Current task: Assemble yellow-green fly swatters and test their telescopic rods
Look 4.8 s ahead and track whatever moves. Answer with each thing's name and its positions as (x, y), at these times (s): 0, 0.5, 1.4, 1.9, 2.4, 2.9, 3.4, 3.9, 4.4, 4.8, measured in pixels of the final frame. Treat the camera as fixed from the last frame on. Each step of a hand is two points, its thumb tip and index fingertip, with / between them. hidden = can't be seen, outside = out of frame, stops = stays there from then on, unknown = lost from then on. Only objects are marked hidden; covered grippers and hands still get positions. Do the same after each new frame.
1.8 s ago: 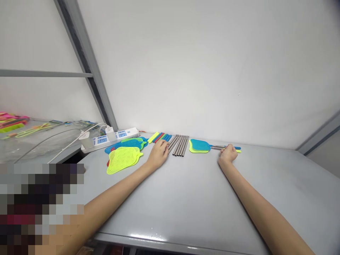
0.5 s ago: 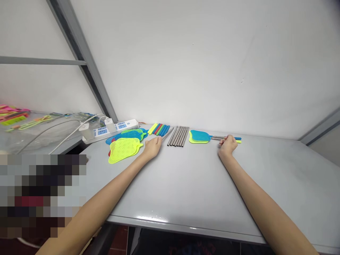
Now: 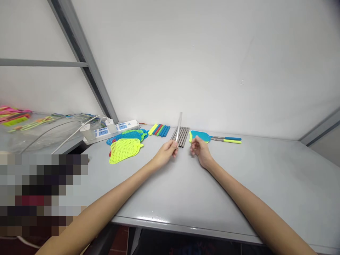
telescopic metal rod: (178, 130) (194, 145) (196, 147) (201, 145) (196, 145) (199, 143) (206, 142) (205, 141) stops
yellow-green swatter head: (125, 149) (125, 149) (127, 147) (129, 148) (133, 150) (140, 149) (147, 149) (165, 146) (176, 161) (176, 160)
left hand: (175, 140)/(175, 147) (181, 148)/(180, 155) (139, 145)/(141, 144) (143, 143)/(142, 144) (147, 139)/(146, 139) (150, 136)/(148, 137) (155, 135)/(154, 135) (162, 132)/(163, 135) (182, 165)/(182, 155) (178, 174)/(175, 151)
right hand: (201, 137)/(198, 142) (196, 139)/(191, 139) (195, 140)/(194, 132) (199, 140)/(195, 135) (197, 145)/(197, 133) (196, 139)/(196, 134) (199, 138)/(198, 134) (198, 137)/(194, 135) stops

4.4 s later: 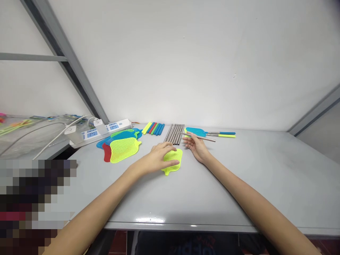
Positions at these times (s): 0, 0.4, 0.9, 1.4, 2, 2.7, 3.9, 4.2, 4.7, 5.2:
telescopic metal rod: (200, 137) (199, 137) (199, 137) (199, 137) (194, 137) (191, 138) stops
yellow-green swatter head: (172, 159) (172, 159) (173, 158) (173, 155) (177, 171) (186, 177) (187, 176) (184, 178) (182, 180) (179, 181)
left hand: (178, 163)/(178, 153) (174, 173)/(171, 149) (177, 165)/(171, 163) (174, 159)/(179, 156) (181, 152)/(180, 147) (185, 158)/(185, 149) (186, 158)/(185, 158) stops
right hand: (192, 134)/(188, 132) (192, 133)/(187, 133) (192, 134)/(188, 133) (192, 134)/(188, 133) (193, 133)/(188, 137) (191, 133)/(188, 140) (189, 135)/(187, 142) (189, 135)/(187, 143) stops

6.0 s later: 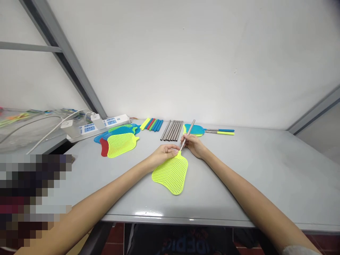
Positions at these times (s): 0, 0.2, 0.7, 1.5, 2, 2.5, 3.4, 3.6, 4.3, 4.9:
telescopic metal rod: (188, 135) (188, 135) (191, 143) (195, 141) (215, 115) (210, 114) (201, 123) (206, 120) (205, 121) (200, 126)
yellow-green swatter head: (172, 174) (172, 173) (169, 177) (168, 162) (171, 141) (162, 148) (163, 153) (167, 155) (168, 153) (165, 155)
left hand: (180, 152)/(182, 151) (180, 153)/(182, 152) (181, 158)/(183, 160) (168, 143)/(168, 149) (166, 133)/(171, 131) (162, 133)/(166, 134) (164, 139)/(169, 141) (166, 140)/(172, 142) (165, 141)/(172, 139) (165, 144)/(169, 145)
right hand: (185, 135)/(183, 141) (185, 134)/(182, 140) (198, 127)/(193, 128) (209, 128)/(210, 128) (260, 82)/(250, 92) (246, 79)/(242, 97) (223, 97)/(226, 111) (225, 95)/(228, 107) (229, 89)/(228, 103) (218, 97)/(220, 108)

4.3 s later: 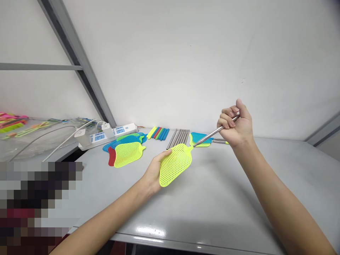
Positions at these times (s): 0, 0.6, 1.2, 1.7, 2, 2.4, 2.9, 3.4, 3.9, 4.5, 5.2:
telescopic metal rod: (215, 132) (209, 136) (206, 137) (206, 139) (205, 139) (205, 140) (205, 139) (209, 137) (209, 136) (209, 136) (219, 127)
yellow-green swatter head: (175, 164) (172, 166) (168, 165) (169, 166) (170, 166) (170, 166) (170, 164) (170, 163) (169, 163) (170, 163) (179, 158)
left hand: (173, 152)/(179, 150) (173, 154)/(177, 155) (172, 156)/(172, 156) (171, 156)/(172, 157) (171, 156)/(172, 158) (171, 157)/(172, 158) (170, 154)/(172, 154) (171, 153)/(173, 153) (171, 152)/(174, 152) (171, 151)/(175, 152) (175, 150)/(181, 147)
right hand: (240, 99)/(240, 113) (228, 107)/(230, 118) (223, 111)/(225, 122) (221, 113)/(224, 124) (221, 113)/(223, 124) (219, 117)/(222, 128) (217, 117)/(221, 127) (198, 130)/(201, 137) (197, 130)/(201, 137) (198, 130)/(201, 137) (207, 120)/(210, 127)

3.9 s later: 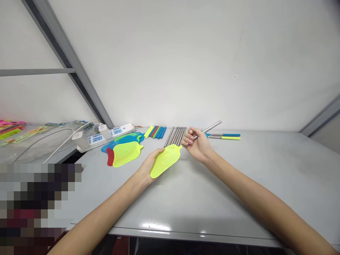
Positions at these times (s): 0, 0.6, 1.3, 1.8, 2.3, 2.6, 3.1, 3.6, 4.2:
telescopic metal rod: (202, 132) (203, 133) (211, 123) (210, 126) (207, 129) (203, 125) (192, 136) stops
yellow-green swatter head: (166, 160) (167, 160) (175, 155) (173, 157) (174, 158) (190, 170) (199, 178) (199, 181) (199, 182)
left hand: (166, 150)/(170, 150) (166, 149)/(171, 149) (170, 147)/(176, 144) (175, 150)/(177, 143) (164, 142)/(173, 144) (157, 137)/(157, 138) (149, 136)/(145, 138) (149, 135)/(145, 138) (147, 134)/(146, 133)
right hand: (191, 128)/(194, 134) (191, 127)/(194, 133) (199, 117)/(202, 124) (199, 121)/(202, 127) (196, 124)/(201, 127) (197, 116)/(195, 125) (186, 129)/(188, 132) (186, 131)/(186, 133) (186, 133)/(185, 135)

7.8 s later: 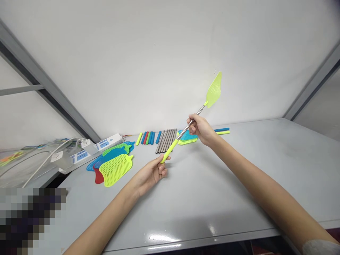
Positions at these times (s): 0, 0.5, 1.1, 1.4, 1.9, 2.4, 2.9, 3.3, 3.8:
telescopic metal rod: (190, 124) (190, 124) (182, 130) (177, 134) (173, 142) (179, 143) (179, 147) (181, 152) (182, 156)
yellow-green swatter head: (214, 91) (212, 90) (198, 99) (187, 102) (176, 107) (187, 113) (185, 119) (189, 126) (189, 133)
yellow-green handle grip: (169, 151) (171, 151) (171, 151) (169, 161) (170, 173) (172, 174) (171, 177) (172, 181) (172, 183)
left hand: (163, 156)/(171, 158) (164, 156)/(172, 159) (165, 157)/(175, 162) (169, 161)/(177, 166) (174, 165)/(180, 168) (175, 166)/(182, 170) (173, 165)/(178, 174) (174, 167)/(177, 179) (177, 168)/(178, 180)
right hand: (190, 117)/(189, 123) (188, 118)/(187, 125) (179, 126)/(177, 135) (173, 129)/(172, 141) (171, 130)/(167, 145) (185, 121)/(179, 122) (183, 124)/(180, 133) (190, 130)/(187, 142) (192, 138)/(188, 149)

